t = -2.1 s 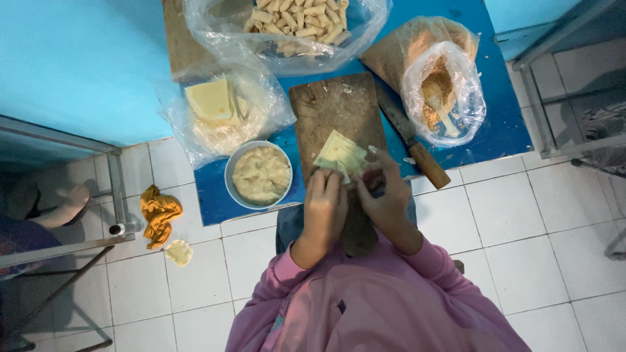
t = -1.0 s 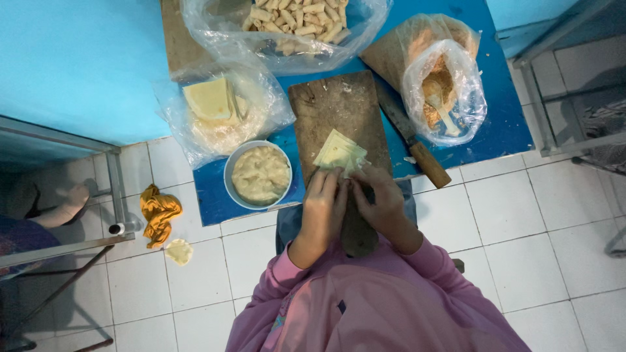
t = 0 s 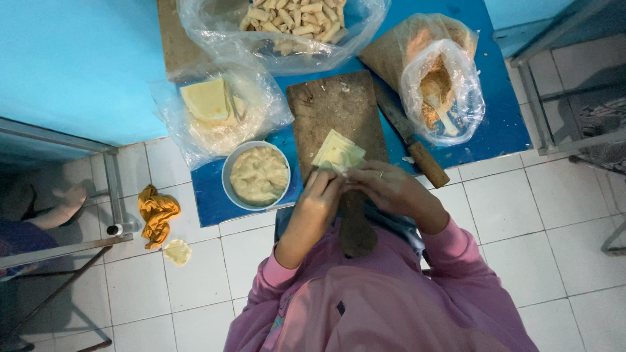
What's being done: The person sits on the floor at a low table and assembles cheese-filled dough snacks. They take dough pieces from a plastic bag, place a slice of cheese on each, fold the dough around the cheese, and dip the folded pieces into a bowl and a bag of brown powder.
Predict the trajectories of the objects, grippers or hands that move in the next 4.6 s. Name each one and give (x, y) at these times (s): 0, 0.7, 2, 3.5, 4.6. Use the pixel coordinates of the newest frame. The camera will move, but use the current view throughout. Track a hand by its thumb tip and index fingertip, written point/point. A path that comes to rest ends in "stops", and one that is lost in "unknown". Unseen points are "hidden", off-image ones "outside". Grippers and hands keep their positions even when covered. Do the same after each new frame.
left hand: (338, 194)/(344, 178) (337, 178)/(339, 173) (334, 170)/(339, 162) (351, 168)/(335, 138) (337, 170)/(320, 160)
right hand: (357, 190)/(350, 172) (354, 177)/(348, 147) (353, 165)/(343, 140) (359, 165)/(357, 121) (443, 123)/(465, 101)

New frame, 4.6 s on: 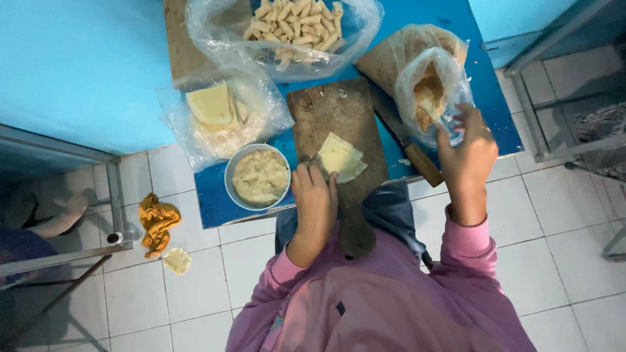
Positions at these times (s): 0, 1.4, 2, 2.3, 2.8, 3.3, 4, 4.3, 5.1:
white plastic spoon: (433, 115) (452, 107) (368, 173) (362, 172) (361, 176) (360, 174) (428, 115) stops
pale yellow dough wrapper: (339, 159) (342, 167) (340, 176) stops
left hand: (336, 175)/(319, 166) (327, 181)/(320, 158) (327, 187)/(316, 161) (327, 182)/(315, 160) (333, 179)/(317, 154) (336, 184)/(316, 157) (329, 191)/(313, 164) (333, 186)/(329, 178) (333, 197)/(337, 181)
right hand: (438, 129)/(458, 107) (486, 114)/(511, 90) (390, 172)/(400, 146) (391, 177)/(401, 157) (391, 181)/(401, 166) (392, 179)/(405, 160) (387, 163)/(402, 138) (359, 183)/(368, 154) (352, 187)/(365, 166)

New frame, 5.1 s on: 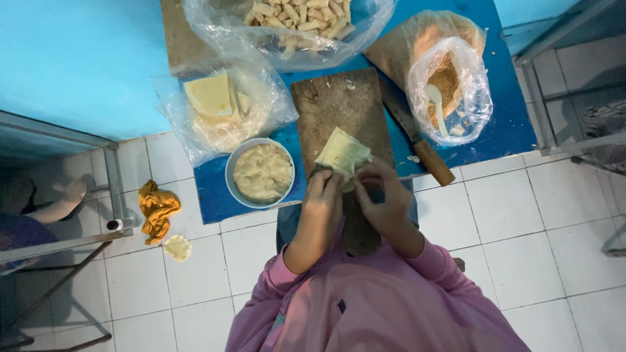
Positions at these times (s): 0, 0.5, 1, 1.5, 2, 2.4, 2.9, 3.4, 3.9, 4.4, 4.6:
pale yellow dough wrapper: (346, 170) (343, 165) (343, 167) (341, 165) (340, 163) (337, 157) (337, 156) (335, 153) (341, 155) (366, 159) hidden
left hand: (336, 191)/(340, 175) (339, 191)/(343, 174) (344, 199)/(343, 184) (337, 181)/(337, 175) (340, 184)/(339, 176) (336, 175)/(337, 171) (331, 170)/(333, 167) (331, 160)/(330, 156) (333, 164)/(319, 140) (346, 173)/(337, 149) (341, 168)/(332, 147)
right hand: (356, 181)/(370, 160) (351, 190)/(355, 170) (358, 187)/(352, 171) (352, 177)/(352, 152) (352, 182)/(346, 162) (352, 169)/(342, 141) (345, 171)/(336, 148) (341, 161)/(334, 143) (351, 153)/(359, 115) (369, 165)/(348, 123) (398, 97)/(433, 28)

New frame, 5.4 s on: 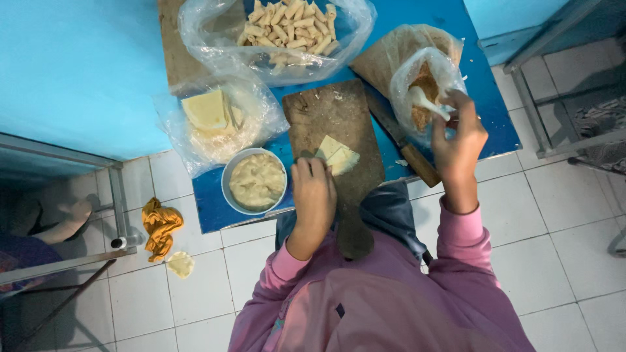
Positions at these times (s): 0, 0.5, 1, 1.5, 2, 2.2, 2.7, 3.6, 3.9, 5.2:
white plastic spoon: (432, 107) (439, 106) (454, 109) (368, 169) (358, 179) (371, 162) (432, 117) stops
pale yellow dough wrapper: (341, 160) (342, 162) (341, 172) (338, 174) (339, 178) (340, 177) (341, 174) (340, 173) (337, 168) (334, 165)
left hand: (329, 168)/(323, 164) (333, 170)/(330, 162) (330, 185)/(319, 165) (323, 183)/(315, 166) (323, 184)/(315, 166) (325, 184)/(317, 166) (334, 176)/(322, 157) (333, 187)/(334, 178) (331, 187)/(334, 175) (330, 182)/(333, 174)
right hand: (436, 116)/(450, 94) (444, 103)/(456, 85) (475, 104)/(493, 87) (385, 166)/(391, 149) (374, 188)/(378, 179) (396, 175)/(410, 167) (423, 141)/(440, 126) (350, 179)/(360, 152) (343, 184)/(348, 161) (344, 179)/(338, 160)

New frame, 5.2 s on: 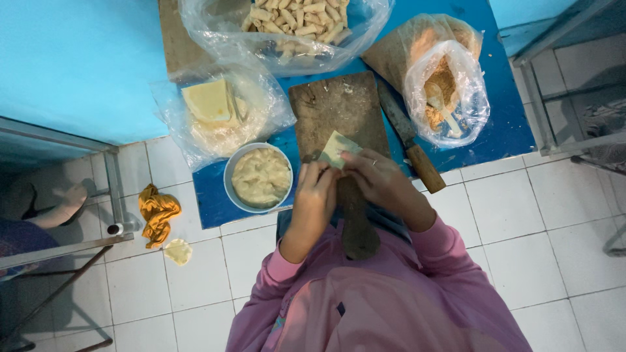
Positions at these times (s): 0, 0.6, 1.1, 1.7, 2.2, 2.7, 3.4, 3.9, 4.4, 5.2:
white plastic spoon: (448, 117) (448, 117) (448, 117) (448, 117) (448, 117) (448, 100) (453, 98) (456, 103) (409, 152) (368, 172)
pale yellow dough wrapper: (338, 159) (336, 155) (335, 155) (334, 150) (362, 164) hidden hidden hidden hidden hidden
pale yellow dough wrapper: (339, 143) hidden hidden hidden (342, 149) (345, 147) (345, 147) (351, 170) stops
left hand: (334, 177)/(337, 169) (331, 171)/(336, 166) (329, 165)/(331, 161) (325, 158)/(315, 135) (341, 171)/(327, 147) (336, 162)/(324, 135) (331, 156)/(319, 122) (335, 177)/(333, 144) (329, 180)/(314, 147) (328, 181)/(309, 149)
right hand: (349, 174)/(344, 155) (347, 168)/(340, 136) (348, 163)/(331, 144) (340, 153)/(335, 127) (363, 174)/(349, 134) (434, 100)/(462, 68) (457, 100)/(475, 75) (478, 107)/(507, 85) (440, 154)/(462, 131) (398, 179)/(401, 171)

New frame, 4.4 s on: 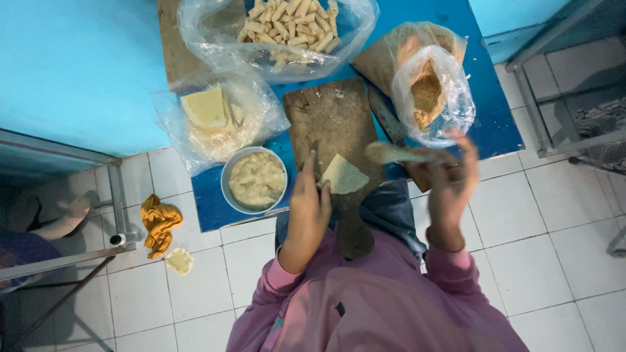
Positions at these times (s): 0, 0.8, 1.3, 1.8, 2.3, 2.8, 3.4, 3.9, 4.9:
white plastic spoon: (403, 154) (363, 175) (454, 118) (424, 114) stops
pale yellow dough wrapper: (343, 176) (343, 177) (345, 177) (347, 176) (348, 174) (344, 169) (344, 170) (342, 167) (340, 161)
left hand: (326, 183)/(310, 152) (324, 185)/(305, 153) (327, 184)/(307, 154) (328, 185)/(328, 162) (337, 188)/(339, 178) (337, 193)/(340, 179) (342, 190)/(342, 179) (336, 182)/(338, 176) (332, 170)/(336, 167)
right hand: (433, 155)/(453, 132) (393, 181)/(395, 172) (482, 129)/(514, 119) (367, 184)/(378, 152) (364, 182)/(378, 149) (347, 192)/(355, 167) (354, 183)/(351, 161) (352, 181)/(348, 160) (348, 173)/(341, 150)

